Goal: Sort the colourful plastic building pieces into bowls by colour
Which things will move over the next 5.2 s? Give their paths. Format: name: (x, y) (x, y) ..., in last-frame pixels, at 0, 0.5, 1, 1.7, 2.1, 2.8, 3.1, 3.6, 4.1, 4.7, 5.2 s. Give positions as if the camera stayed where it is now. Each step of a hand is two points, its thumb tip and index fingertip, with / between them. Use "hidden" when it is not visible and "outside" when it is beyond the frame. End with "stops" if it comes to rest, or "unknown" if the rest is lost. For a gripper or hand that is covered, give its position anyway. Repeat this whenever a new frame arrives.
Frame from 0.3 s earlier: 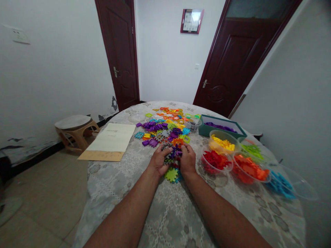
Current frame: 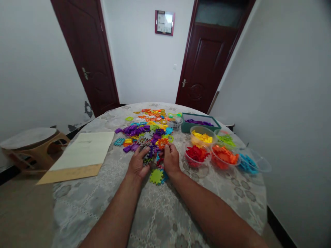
handful of mixed gear pieces: (151, 154) (151, 153) (154, 154) (160, 160) (157, 158) (156, 158) (156, 159) (158, 160) (156, 159) (158, 160) (159, 163)
orange square lattice piece: (162, 143) (171, 142) (199, 146) (199, 152) stops
purple toothed piece: hidden hidden hidden hidden hidden hidden (160, 156) (161, 156) (177, 156) hidden hidden
left hand: (152, 148)/(147, 144) (152, 148)/(148, 143) (154, 149)/(150, 144) (164, 155)/(161, 148) (162, 153)/(158, 147) (159, 151)/(154, 147) (159, 151)/(155, 148) (160, 152)/(156, 148) (159, 152)/(155, 147) (161, 153)/(158, 148) (165, 156)/(161, 149)
right hand: (167, 145)/(164, 146) (176, 143)/(175, 147) (204, 146)/(202, 143) (169, 160)/(169, 159) (175, 157)/(174, 157) unknown

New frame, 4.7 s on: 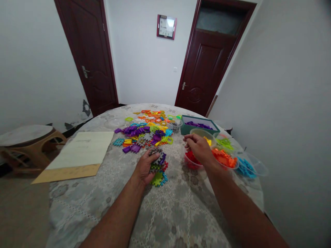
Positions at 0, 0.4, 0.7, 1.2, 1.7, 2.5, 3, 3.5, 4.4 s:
handful of mixed gear pieces: (158, 161) (159, 164) (159, 168) (159, 169) (158, 164) stops
grey gear: hidden (164, 159) (163, 160) (160, 161) (167, 155) (179, 147) (179, 124) hidden hidden
right hand: (187, 140)/(184, 138) (165, 164)/(165, 156) (166, 164)/(165, 157) (166, 166)/(165, 159) (170, 160)/(173, 153) (185, 150)/(183, 143) (184, 126)/(181, 122) (174, 134)/(171, 133) (181, 124)/(178, 123)

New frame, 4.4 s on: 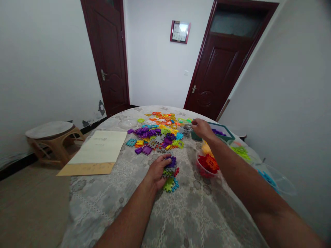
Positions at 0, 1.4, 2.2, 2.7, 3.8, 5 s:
purple square window piece: (172, 161) (187, 160) hidden hidden hidden hidden
lime green square piece: hidden (168, 172) (167, 170) (167, 170) (164, 166) (181, 153)
left hand: (172, 161)/(171, 155) (174, 166)/(173, 154) (168, 152)/(172, 155) (169, 154)/(173, 155) (157, 150)/(166, 153) (165, 154)/(169, 155)
right hand: (193, 128)/(190, 126) (192, 163)/(188, 158) (189, 155)/(185, 150) (179, 175)/(176, 169) (172, 176)/(168, 171) (189, 156)/(187, 155)

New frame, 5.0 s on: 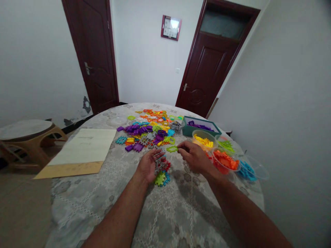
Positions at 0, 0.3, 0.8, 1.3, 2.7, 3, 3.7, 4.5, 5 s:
lime green square piece: (172, 149) (180, 150) hidden hidden hidden hidden hidden hidden hidden
bunch of mostly purple pieces: hidden hidden hidden (161, 136) (161, 136) (161, 139) (161, 156) (162, 161) (162, 161)
left hand: (157, 151)/(160, 151) (156, 150)/(160, 150) (156, 149)/(160, 149) (154, 147)/(162, 149) (176, 186)/(169, 159) (168, 173)/(160, 156) (164, 168)/(151, 148) (163, 168)/(162, 149) (161, 164)/(164, 156)
right hand: (180, 151)/(178, 151) (189, 152)/(186, 152) (234, 140)/(232, 138) (164, 176)/(159, 169) (157, 123)/(159, 125) (154, 125)/(159, 127) (153, 138)/(156, 139) (165, 152)/(164, 152) (173, 149)/(168, 148)

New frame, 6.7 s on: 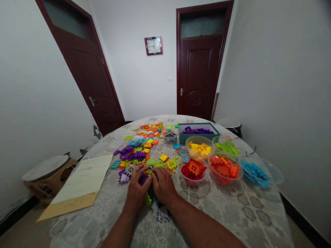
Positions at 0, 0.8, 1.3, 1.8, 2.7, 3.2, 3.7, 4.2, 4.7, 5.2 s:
grey square window piece: hidden hidden (160, 170) (162, 165) (168, 130) (169, 135) stops
bunch of mostly purple pieces: (145, 176) (146, 176) (143, 176) (141, 175) (142, 174) (143, 175) (145, 178) (142, 179) (147, 184) (150, 187)
yellow gear: hidden hidden (148, 172) (147, 169) (144, 169) (148, 168) (160, 168) (196, 142) hidden hidden
small yellow block: hidden hidden hidden hidden hidden hidden (143, 181) (142, 181) (147, 187) (150, 191)
left hand: (149, 176)/(148, 168) (149, 177)/(146, 170) (147, 173)/(144, 171) (146, 172)/(143, 169) (144, 172)/(140, 170) (146, 173)/(143, 170) (141, 171)/(145, 167) (143, 172)/(144, 166) (145, 174)/(151, 170) (147, 173)/(153, 174)
right hand: (154, 175)/(150, 171) (156, 176)/(152, 174) (159, 172)/(157, 168) (163, 169)/(163, 160) (173, 130)/(170, 125) (154, 166)/(149, 164) (163, 164)/(163, 165) (201, 142)/(198, 139) (154, 181)/(147, 175) (154, 184)/(150, 182)

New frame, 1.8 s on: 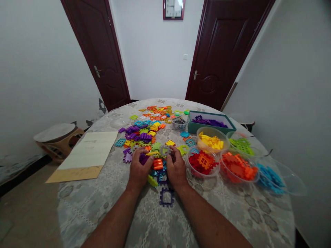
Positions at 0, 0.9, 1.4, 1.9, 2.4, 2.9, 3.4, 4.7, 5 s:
grey square window piece: (169, 152) (179, 116) (180, 122) stops
bunch of mostly purple pieces: (145, 158) (145, 159) (146, 160) (148, 164) (146, 165) (150, 171) (153, 173) (148, 166) (149, 165)
yellow gear: (153, 154) (150, 153) (154, 154) (168, 156) (212, 135) hidden hidden hidden hidden
small yellow block: hidden hidden hidden (148, 165) (147, 166) (152, 172) (155, 177) (153, 169) (156, 169)
left hand: (152, 156)/(148, 153) (149, 157)/(146, 154) (152, 158)/(149, 154) (148, 156)/(151, 152) (150, 157)/(151, 151) (152, 159)/(158, 156) (154, 159)/(160, 161) (150, 154)/(158, 155) (150, 156)/(158, 155)
right hand: (169, 156)/(169, 147) (185, 117)/(182, 110) (161, 153)/(155, 149) (172, 153)/(171, 153) (218, 136)/(215, 131) (161, 168)/(154, 161) (160, 172)/(156, 169) (246, 136)/(247, 132) (175, 167)/(168, 160)

